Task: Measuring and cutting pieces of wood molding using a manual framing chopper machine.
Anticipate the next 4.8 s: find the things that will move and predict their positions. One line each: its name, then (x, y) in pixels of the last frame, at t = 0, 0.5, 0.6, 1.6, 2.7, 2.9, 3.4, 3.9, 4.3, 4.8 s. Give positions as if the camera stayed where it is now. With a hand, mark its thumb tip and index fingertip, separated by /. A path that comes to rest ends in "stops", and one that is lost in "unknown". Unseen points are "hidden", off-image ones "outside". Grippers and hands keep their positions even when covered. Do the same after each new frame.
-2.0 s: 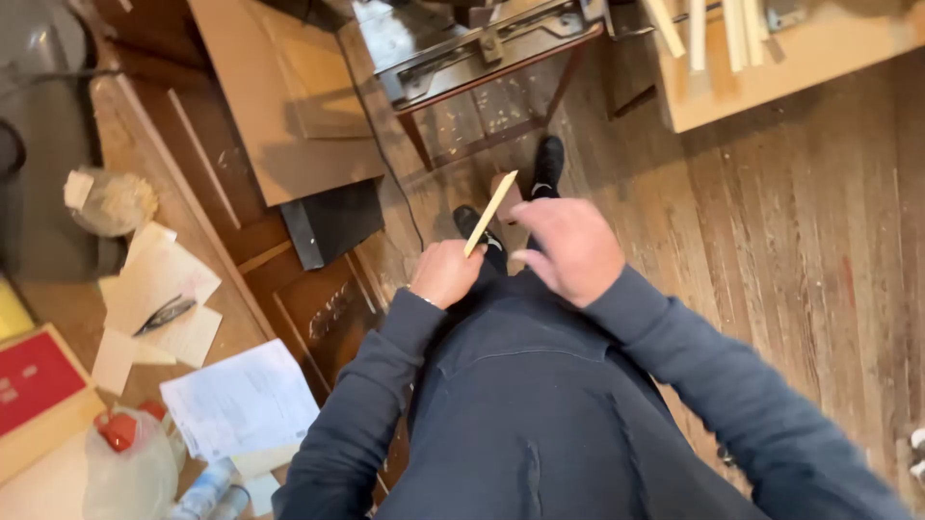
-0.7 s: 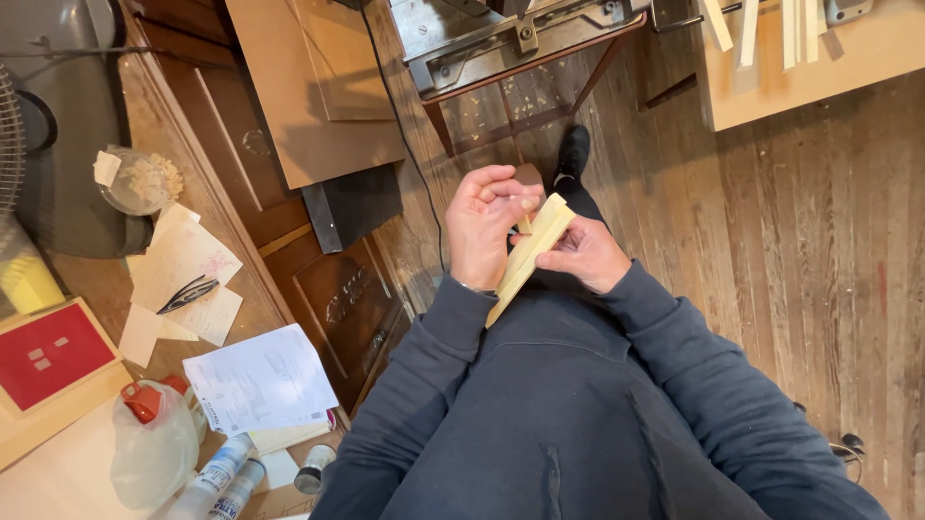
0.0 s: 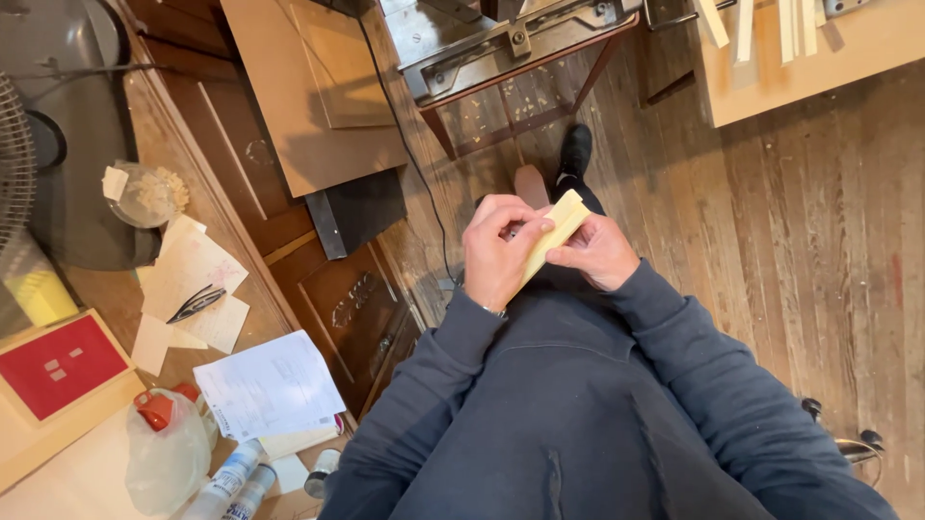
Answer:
pale wood molding strip: (549, 231) (554, 212) (556, 206) (553, 125) (399, 81) (412, 61) (402, 76) (410, 86) (398, 101) (398, 104)
pale wood molding strip: (556, 237) (562, 218) (564, 213) (561, 131) (404, 86) (416, 66) (406, 79) (412, 90) (400, 103) (400, 106)
left hand: (544, 222)/(536, 219) (529, 219)/(535, 207) (533, 209)/(538, 198) (556, 158)/(548, 105) (390, 114)/(397, 72) (392, 87)/(410, 47) (402, 68)/(434, 51) (318, 58)/(325, 34) (339, 146)/(322, 125) (356, 136)/(346, 128)
right hand: (550, 252)/(542, 214) (559, 234)/(548, 191) (560, 232)/(549, 186) (552, 149)/(541, 109) (466, 65)/(504, 21) (461, 100)/(474, 28) (454, 90)/(447, 39) (465, 108)/(458, 48) (462, 129)/(448, 67) (459, 137)/(446, 71)

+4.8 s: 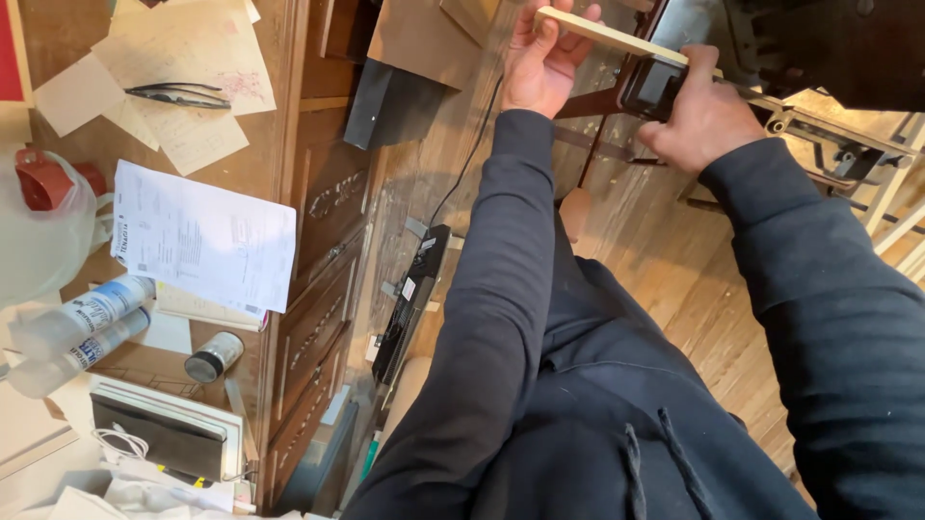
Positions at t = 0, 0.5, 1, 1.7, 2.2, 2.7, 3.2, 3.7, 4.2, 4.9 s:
pale wood molding strip: (622, 39) (646, 21) (651, 30) (658, 29) (658, 24) (662, 21) (652, 17) (696, 37) (703, 24) (706, 3)
pale wood molding strip: (622, 43) (644, 26) (650, 36) (656, 37) (656, 31) (659, 29) (650, 24) (693, 45) (700, 32) (703, 12)
left hand: (546, 30)/(543, 11) outside (641, 27)/(670, 27) (645, 33)/(682, 38) (646, 26)/(679, 29) (650, 24)/(683, 33) (606, 7)/(639, 6) (649, 21)/(663, 24) (662, 15)/(663, 15) (656, 1)/(664, 2)
right hand: (648, 128)/(700, 50) (642, 109)/(702, 30) (646, 109)/(702, 28) (653, 101)/(716, 28) (653, 100)/(710, 29) (659, 91)/(714, 28) (657, 101)/(714, 24) (687, 118)/(744, 57) (700, 103)/(763, 46) (734, 67)/(800, 12)

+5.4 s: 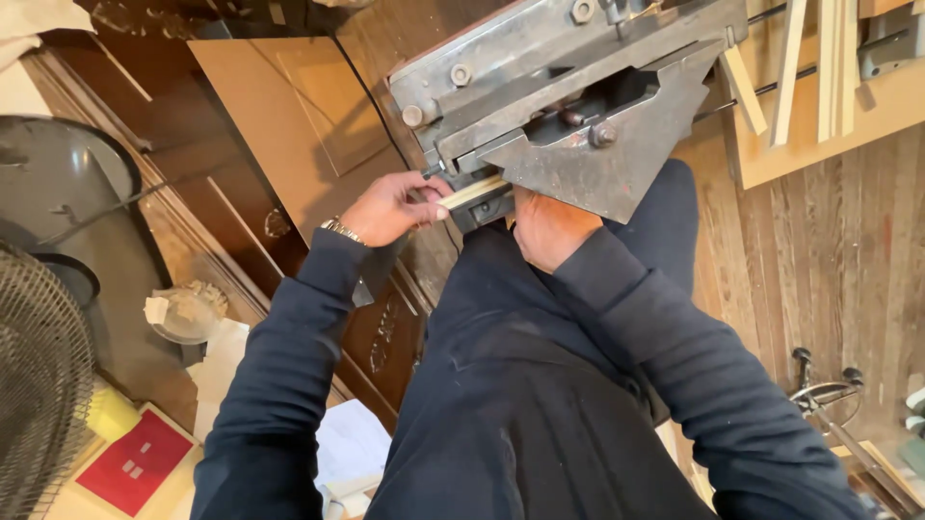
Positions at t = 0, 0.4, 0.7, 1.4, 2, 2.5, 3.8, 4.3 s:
pale wood molding strip: (474, 188) (474, 191) (473, 192) (477, 192) (476, 191) (463, 191) (378, 326) (648, 292)
pale wood molding strip: (477, 194) (477, 197) (475, 198) (478, 197) (478, 196) (466, 196) (394, 322) (661, 302)
left hand: (444, 216)/(450, 203) (441, 216)/(442, 205) (440, 217)/(443, 207) (443, 218)/(444, 202) (445, 218)/(442, 202) (424, 219)/(428, 212) (376, 364)/(415, 338) (624, 328)/(637, 309)
right hand: (523, 210)/(517, 157) (523, 219)/(519, 158) (523, 212)/(516, 155) (525, 220)/(524, 159) (526, 225)/(530, 162) (508, 218)/(503, 162) (472, 199)/(481, 199) (662, 315)/(648, 311)

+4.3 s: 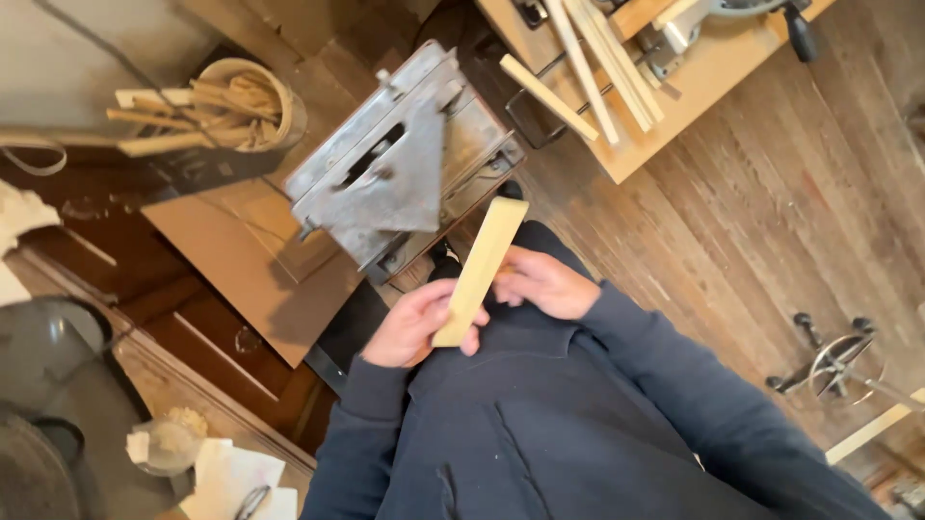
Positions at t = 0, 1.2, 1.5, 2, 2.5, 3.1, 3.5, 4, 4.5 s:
pale wood molding strip: (474, 272) (568, 189) (564, 189) (556, 187) (567, 204) (572, 191) (576, 191) (564, 190) (564, 191)
pale wood molding strip: (488, 276) (560, 208) (556, 209) (549, 209) (562, 216) (570, 209) (575, 209) (567, 206) (566, 206)
small wood offcut: hidden (622, 190) (623, 193) (624, 197) (598, 210) (591, 215) (593, 213) (607, 198) (602, 202)
left hand: (447, 305)/(476, 289) (535, 232)/(530, 194) (528, 226)/(524, 191) (520, 227)/(515, 192) (537, 250)/(541, 232) (558, 239)/(544, 206) (556, 240)/(542, 202) (541, 221)/(555, 226) (542, 224)/(555, 230)
right hand: (499, 288)/(489, 289) (609, 181)/(589, 165) (614, 179)/(587, 167) (606, 193)/(589, 170) (573, 208)/(563, 185) (571, 211)/(557, 181) (573, 212)/(561, 184) (579, 190)/(582, 193) (574, 195)/(576, 197)

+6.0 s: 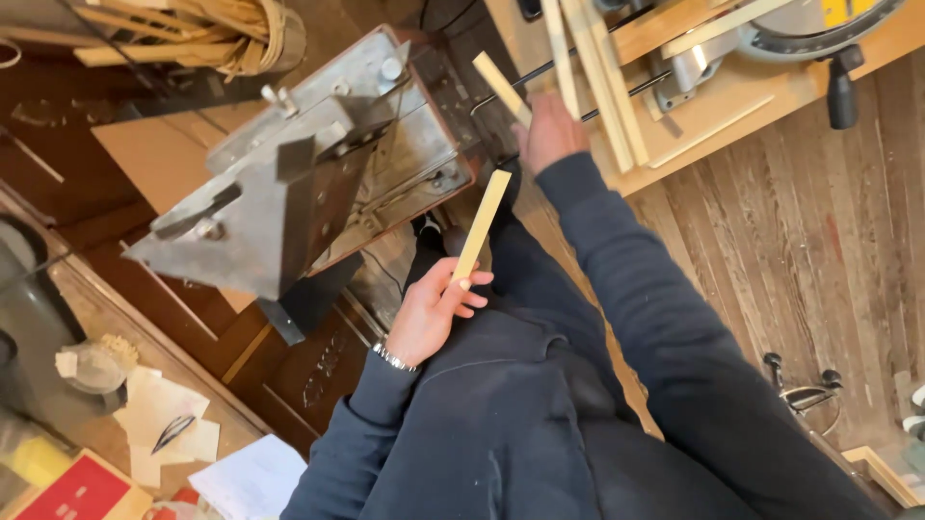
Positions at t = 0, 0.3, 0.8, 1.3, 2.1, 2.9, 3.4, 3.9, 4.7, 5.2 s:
pale wood molding strip: (481, 228) (461, 214) (489, 224) (482, 228) (500, 233) (473, 266) (409, 280) (336, 295) (262, 298) (252, 234)
pale wood molding strip: (509, 95) (513, 162) (491, 235) (484, 244) (492, 256) (461, 300) (385, 319) (304, 330) (221, 329) (221, 252)
left hand: (465, 278)/(477, 267) (448, 261)/(464, 249) (473, 267)/(491, 256) (472, 271)/(490, 262) (462, 275)/(458, 272) (448, 316)/(446, 276) (393, 318)/(387, 287) (323, 327)/(319, 303) (267, 330)/(250, 302) (240, 266)/(242, 235)
right hand: (517, 128)/(529, 106) (513, 170)/(528, 171) (494, 230)/(500, 234) (485, 241)/(494, 244) (487, 243)/(486, 244) (465, 285)/(453, 258) (482, 277)/(475, 247) (409, 291)/(401, 272) (283, 306)/(263, 274) (278, 260)/(262, 200)

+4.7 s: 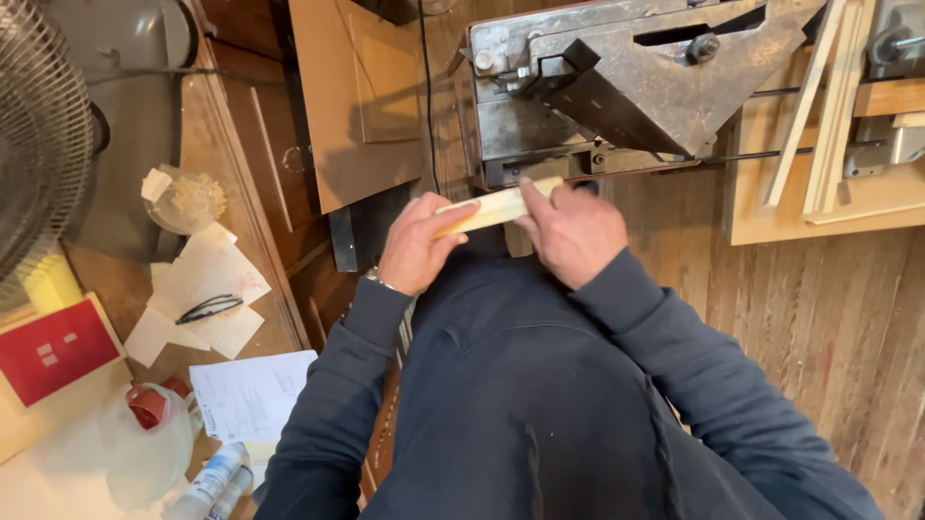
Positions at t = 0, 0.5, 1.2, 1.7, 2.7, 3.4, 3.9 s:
pale wood molding strip: (494, 204) (471, 138) (451, 129) (445, 107) (483, 108) stops
pale wood molding strip: (499, 214) (474, 144) (452, 133) (447, 110) (484, 112) stops
left hand: (463, 240)/(475, 203) (436, 165)/(455, 135) (391, 157)/(382, 121) (395, 126)/(388, 116) (474, 106)/(492, 100) stops
right hand: (522, 221)/(524, 179) (485, 175)/(507, 109) (471, 165)/(504, 107) (470, 147)/(497, 89) (479, 155)/(513, 92) stops

